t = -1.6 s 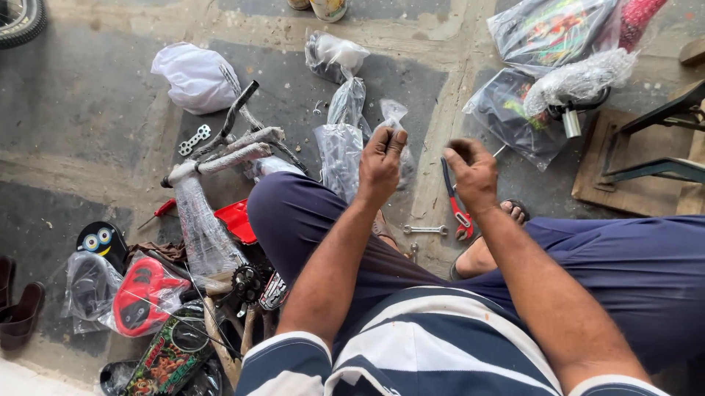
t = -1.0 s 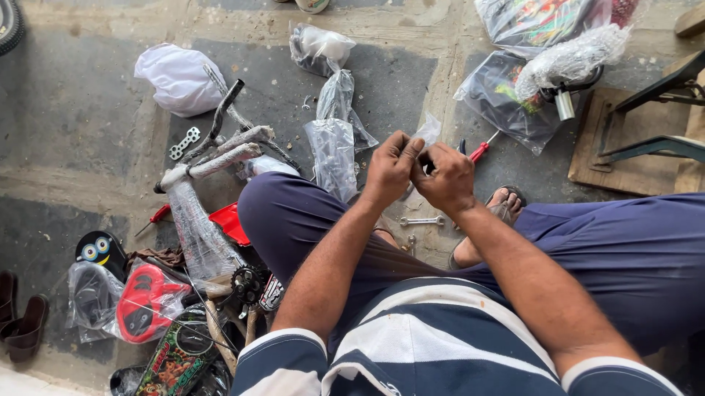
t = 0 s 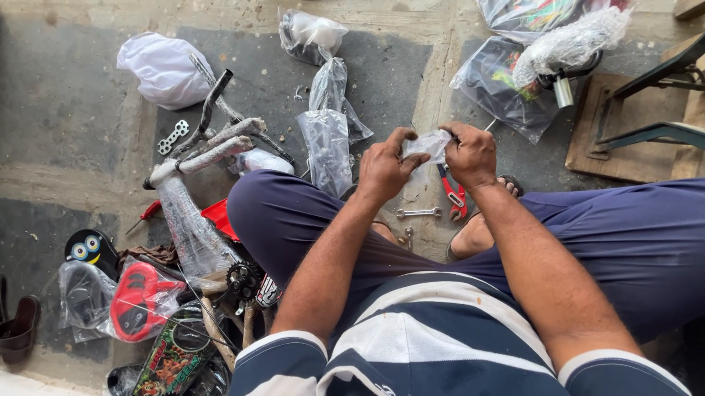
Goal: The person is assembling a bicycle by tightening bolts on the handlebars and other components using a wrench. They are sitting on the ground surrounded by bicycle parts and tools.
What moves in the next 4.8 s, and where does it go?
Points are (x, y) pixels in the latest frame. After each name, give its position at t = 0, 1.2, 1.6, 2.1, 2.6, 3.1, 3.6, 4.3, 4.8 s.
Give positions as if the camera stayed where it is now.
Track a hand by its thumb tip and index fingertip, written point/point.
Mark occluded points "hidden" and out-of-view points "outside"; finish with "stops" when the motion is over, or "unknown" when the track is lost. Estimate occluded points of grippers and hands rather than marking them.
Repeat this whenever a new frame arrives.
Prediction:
clear plastic bag: (426, 152) (453, 141) (450, 138) (435, 131) (458, 121) (445, 104) (413, 95) (399, 142) (430, 144)
black brake caliper with long bolt: hidden (442, 142) (444, 139) (440, 134) (462, 125) (458, 111) (452, 111) hidden hidden
black brake caliper: hidden (422, 145) (421, 147) (427, 139) (418, 129) (409, 119) (400, 108) hidden hidden
left hand: (424, 156)/(412, 141) (394, 114)/(388, 109) (398, 113)/(410, 113) (384, 106)/(399, 109) (397, 113)/(411, 106) (383, 111)/(389, 114) (365, 109)/(370, 118) (372, 111)/(375, 125) (433, 148)/(413, 115)
right hand: (445, 134)/(441, 125) (483, 132)/(450, 122) (470, 118)/(448, 120) (482, 121)/(455, 111) (490, 106)/(468, 102) (499, 107)/(477, 97) (498, 90)/(478, 105) (425, 176)/(438, 138) (436, 136)/(432, 128)

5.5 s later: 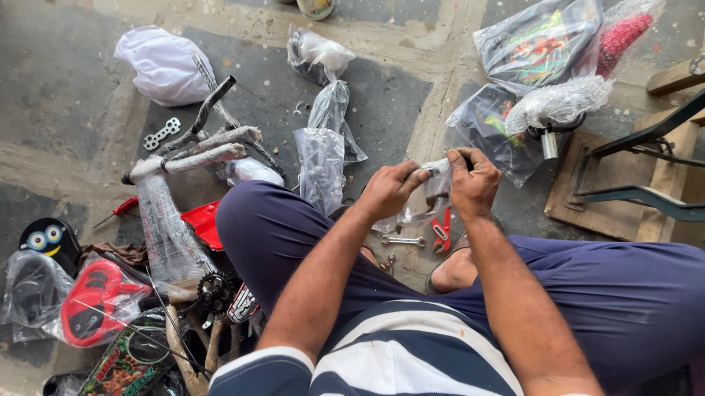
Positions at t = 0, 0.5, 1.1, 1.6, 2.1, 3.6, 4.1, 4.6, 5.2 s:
clear plastic bag: (424, 189) (417, 182) (413, 184) (422, 174) (410, 213) (391, 135) (293, 214) (232, 262) (229, 259)
black brake caliper with long bolt: hidden hidden hidden hidden (424, 185) (513, 141) (473, 156) (467, 161) (446, 172)
black brake caliper: (424, 207) hidden hidden hidden (414, 222) (386, 198) stops
left hand: (426, 171)/(422, 171) (417, 165)/(407, 158) (413, 166)/(407, 155) (419, 171)/(413, 165) (422, 174)/(419, 178) (351, 130)/(350, 144) (165, 235)/(139, 241) (264, 268)/(257, 257) (281, 176)/(275, 168)
right hand: (450, 150)/(454, 152) (424, 173)/(432, 158) (413, 182)/(423, 171) (418, 172)/(424, 172) (432, 175)/(431, 169) (554, 142)/(532, 144) (491, 146)/(487, 155) (489, 142)/(480, 158) (477, 154)/(468, 162)

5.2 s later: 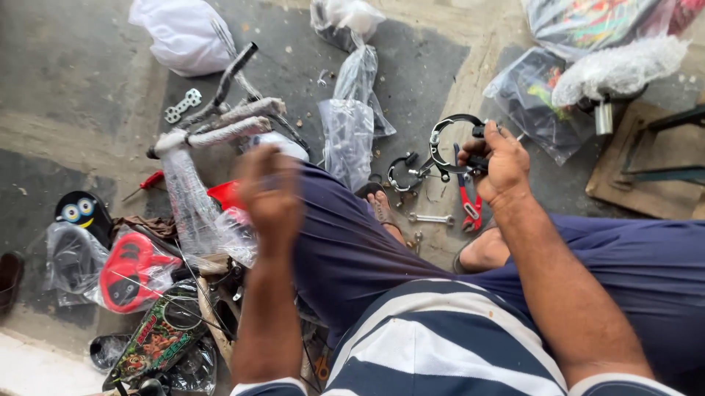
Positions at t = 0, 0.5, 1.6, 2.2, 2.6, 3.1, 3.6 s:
black brake caliper with long bolt: (457, 143) (446, 148) (460, 157) (461, 169) stops
left hand: (287, 151)/(281, 142) (440, 149)/(436, 132) (450, 165)/(447, 189) (456, 183)/(456, 173) (455, 185)/(452, 171) stops
right hand: (491, 123)/(481, 132) (478, 127)/(452, 143) (512, 150)/(514, 144) (494, 152)/(505, 166) (492, 151)/(505, 165) (490, 151)/(496, 169) (490, 155)/(496, 166)

